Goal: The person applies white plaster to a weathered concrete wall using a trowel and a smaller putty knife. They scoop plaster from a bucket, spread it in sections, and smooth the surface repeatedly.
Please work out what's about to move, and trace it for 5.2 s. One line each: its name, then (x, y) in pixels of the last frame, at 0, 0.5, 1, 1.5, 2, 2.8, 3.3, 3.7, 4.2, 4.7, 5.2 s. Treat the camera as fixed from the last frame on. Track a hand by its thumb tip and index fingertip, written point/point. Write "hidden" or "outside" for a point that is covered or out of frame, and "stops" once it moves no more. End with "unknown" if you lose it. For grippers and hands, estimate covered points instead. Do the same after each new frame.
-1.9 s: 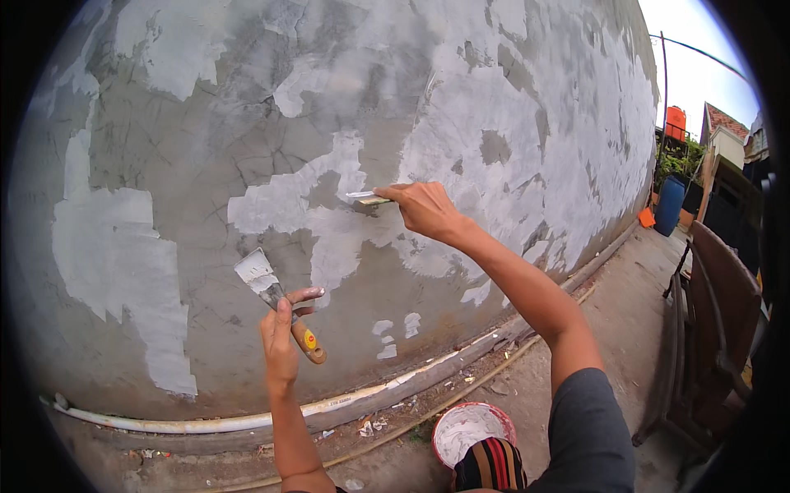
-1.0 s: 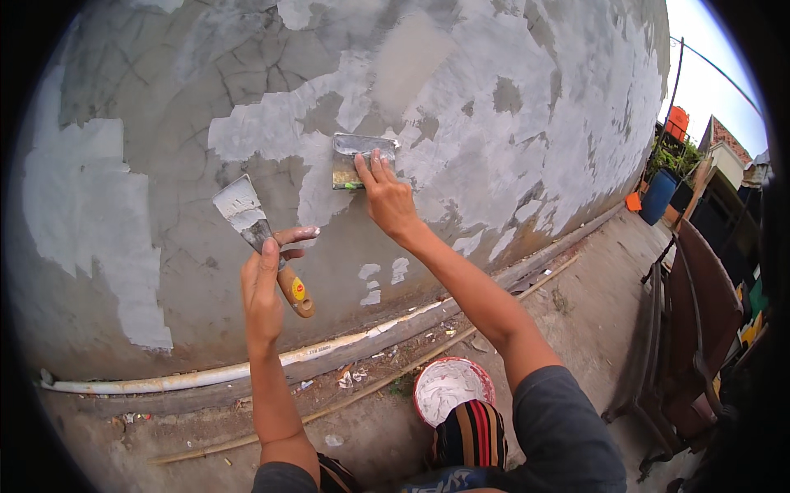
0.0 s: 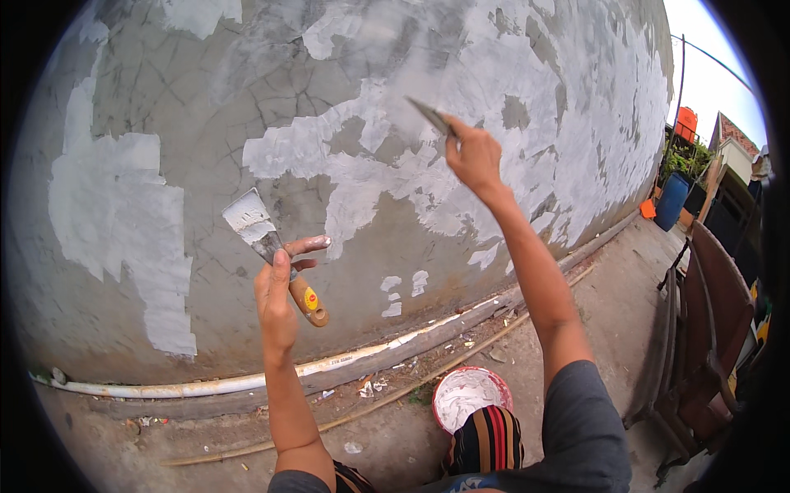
putty knife with wooden handle: (274, 254) (269, 258) (236, 258) (242, 260) (233, 262) (256, 258) (256, 256) (265, 254) (270, 253) (301, 248) (310, 250)
flat rectangular metal trowel: (430, 116) (401, 110) (440, 145) (336, 233) (435, 145) (447, 137) (467, 164) (403, 177) (484, 125) (517, 118) (400, 190)
left hand: (275, 250)/(319, 242) (269, 253)/(310, 245) (233, 252)/(287, 232) (235, 252)/(291, 236) (228, 256)/(275, 241) (252, 250)/(295, 239) (254, 244)/(298, 235) (263, 246)/(305, 237) (266, 245)/(303, 238) (303, 241)/(334, 241) (314, 242)/(341, 241)
right hand: (451, 136)/(441, 115) (409, 141)/(405, 110) (445, 162)/(436, 134) (352, 251)/(335, 228) (424, 172)/(433, 145) (452, 163)/(445, 135) (472, 181)/(470, 159) (401, 208)/(397, 178) (477, 143)/(483, 123) (521, 132)/(522, 118) (421, 209)/(404, 188)

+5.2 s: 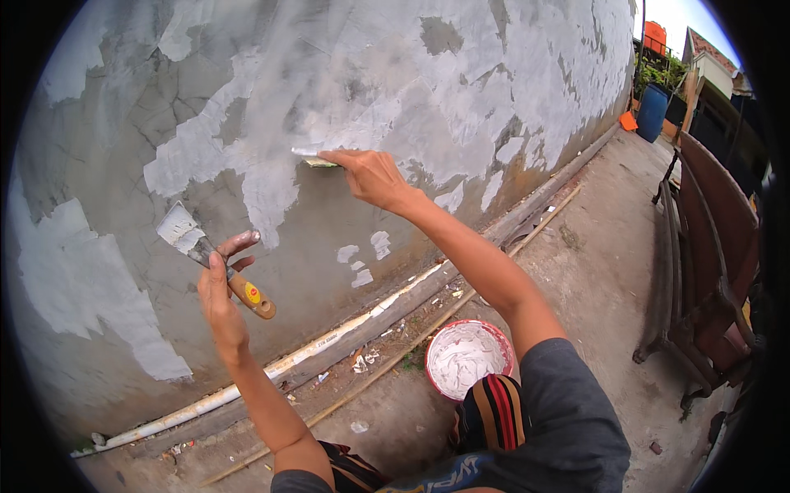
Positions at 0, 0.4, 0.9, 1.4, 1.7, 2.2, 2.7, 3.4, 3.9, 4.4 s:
putty knife with wooden handle: (214, 260) (223, 259) (255, 242) (249, 237) (236, 246) (247, 236) (225, 244) stops
flat rectangular metal trowel: (317, 155) (466, 25) (464, 22) (395, 90) (478, 36) (391, 78) (471, 39) (430, 42) outside (426, 90)
left hand: (210, 253)/(247, 237) (223, 251)/(253, 244) (257, 235)/(282, 234) (255, 232)/(281, 229) (241, 238)/(266, 237) (248, 226)/(273, 223) (224, 237)/(252, 230) (229, 240)/(255, 235) (225, 235)/(251, 228) (223, 236)/(250, 230)
right hand: (347, 169)/(321, 152) (466, 38)/(466, 23) (473, 33)/(471, 23) (414, 105)/(397, 84) (482, 45)/(481, 32) (404, 97)/(397, 78) (468, 51)/(468, 37) (430, 69)/(427, 38) (472, 14)/outside (447, 104)/(436, 84)

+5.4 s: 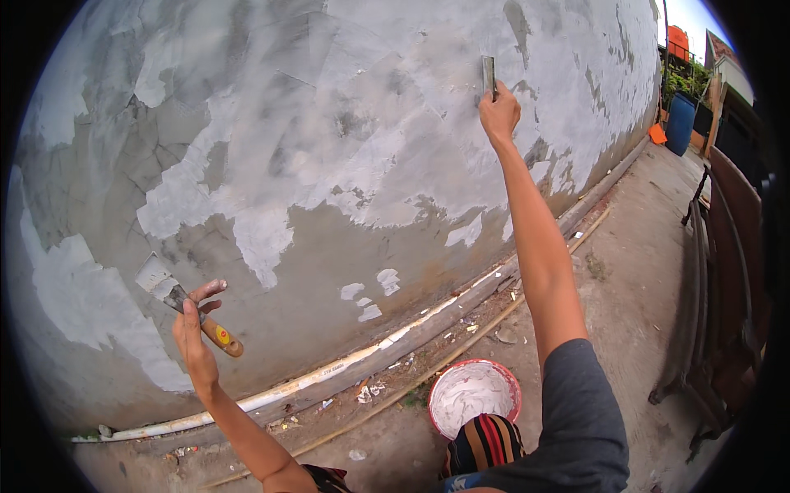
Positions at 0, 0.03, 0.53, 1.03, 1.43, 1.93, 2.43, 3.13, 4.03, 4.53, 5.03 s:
putty knife with wooden handle: (186, 304) (185, 302) (191, 300) (174, 311) (162, 317) (180, 314) (202, 303) (197, 298) (197, 301) (343, 328) (369, 362)
flat rectangular metal trowel: (489, 76) (479, 75) (502, 49) (360, 94) (474, 34) (454, 19) (460, 84) (463, 31) (457, 46) (418, 284) (374, 343)
left hand: (183, 298)/(216, 283) (181, 297)/(214, 283) (188, 295)/(220, 285) (170, 307)/(199, 291) (158, 314)/(191, 298) (179, 309)/(208, 298) (203, 299)/(228, 295) (196, 292)/(224, 286) (196, 294)/(222, 288) (353, 326)/(322, 325) (374, 358)/(393, 352)
right hand: (485, 89)/(486, 79) (477, 90)/(479, 78) (503, 63)/(502, 57) (379, 117)/(364, 93) (471, 51)/(472, 43) (474, 39)/(458, 15) (487, 106)/(477, 87) (475, 49)/(470, 33) (476, 74)/(463, 50) (426, 292)/(419, 287) (391, 351)/(395, 349)

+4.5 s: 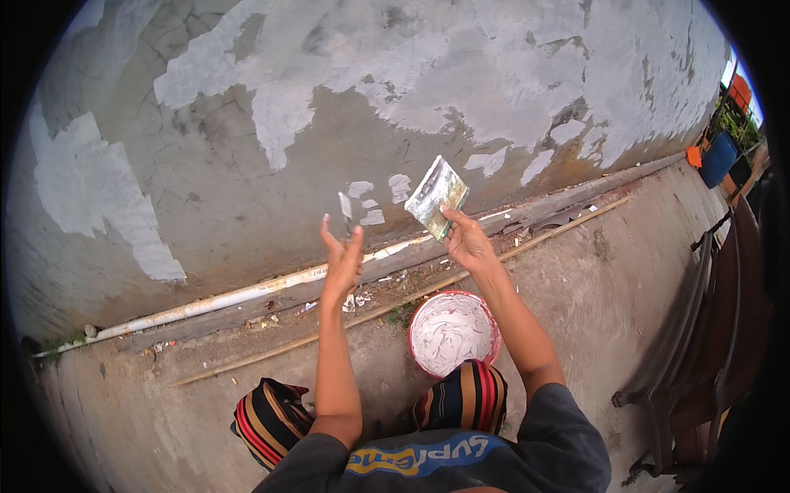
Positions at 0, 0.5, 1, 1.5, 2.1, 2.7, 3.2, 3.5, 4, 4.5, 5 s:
putty knife with wooden handle: (349, 224) (366, 267) (375, 262) (427, 239) (416, 243) (441, 268) (443, 306) (453, 315) (481, 309) (481, 317) (479, 306)
flat rectangular metal trowel: (437, 197) (376, 248) (382, 246) (358, 255) (368, 264) (358, 265) (382, 267) (404, 272) (420, 284) (438, 294) (451, 306)
left hand: (361, 223)/(327, 218) (373, 263)/(393, 262) (371, 261)/(367, 247) (352, 270)/(355, 263) (364, 276)/(373, 266) (360, 291)/(363, 286) (394, 293)/(396, 290) (417, 300)/(416, 302) (429, 308)/(428, 310) (441, 318)/(441, 319) (452, 330)/(453, 329)
right hand: (443, 206)/(436, 201) (392, 260)/(395, 259) (399, 277)/(401, 279) (437, 250)/(444, 239) (427, 255)/(432, 241) (457, 278)/(458, 276) (462, 319)/(457, 312) (468, 326)/(466, 320) (495, 318)/(490, 316) (494, 324)/(491, 324) (490, 315)/(489, 314)

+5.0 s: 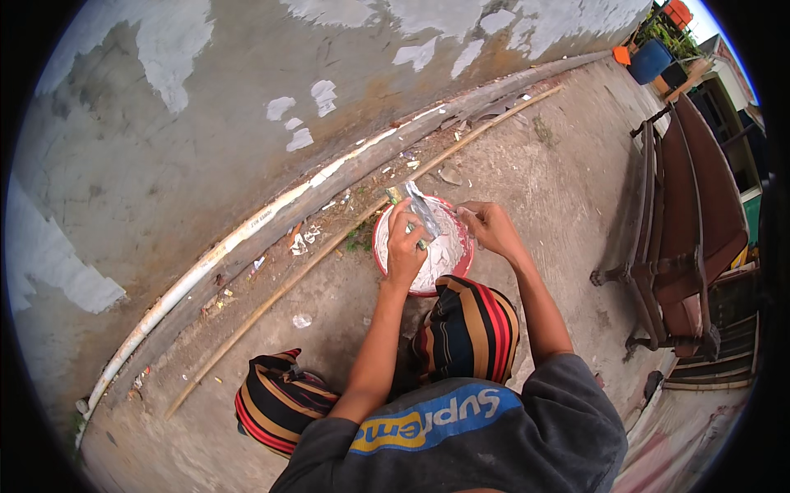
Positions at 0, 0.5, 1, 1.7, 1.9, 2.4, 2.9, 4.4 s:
putty knife with wooden handle: (444, 206) (452, 204) (454, 204) (463, 202) (478, 189) (453, 210) (471, 192) hidden
flat rectangular metal trowel: (413, 213) (420, 217) (420, 218) (420, 221) (402, 206) (405, 210) (405, 213) (345, 254)
left hand: (422, 240)/(424, 238) (423, 243)/(427, 242) (425, 244)/(429, 243) (427, 242)/(428, 243) (399, 223)/(390, 210) (399, 218)/(403, 209) (397, 224)/(391, 212) (331, 254)/(341, 246)
right hand: (460, 213)/(457, 212) (467, 206)/(465, 207) (469, 206)/(465, 212) (476, 212)/(474, 208) (490, 206)/(491, 192) (464, 219)/(456, 215) (485, 204)/(472, 205) (464, 247)/(465, 244)

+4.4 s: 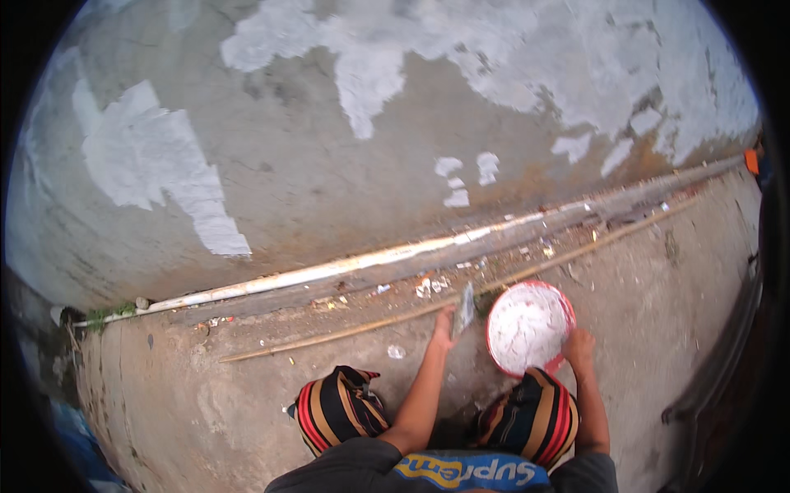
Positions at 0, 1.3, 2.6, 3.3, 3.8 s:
putty knife with wooden handle: hidden (545, 316) (527, 354) (512, 348) (508, 322)
flat rectangular metal trowel: (464, 309) (482, 309) (473, 320) stops
left hand: (452, 305)/(463, 301) (481, 301)/(486, 309) (473, 310)/(477, 317) (473, 313)/(475, 321) (469, 309)/(477, 313)
right hand: (568, 342)/(569, 341) (553, 319)/(553, 319) (531, 361)/(534, 355) (515, 356)/(517, 351) (513, 332)/(513, 329)

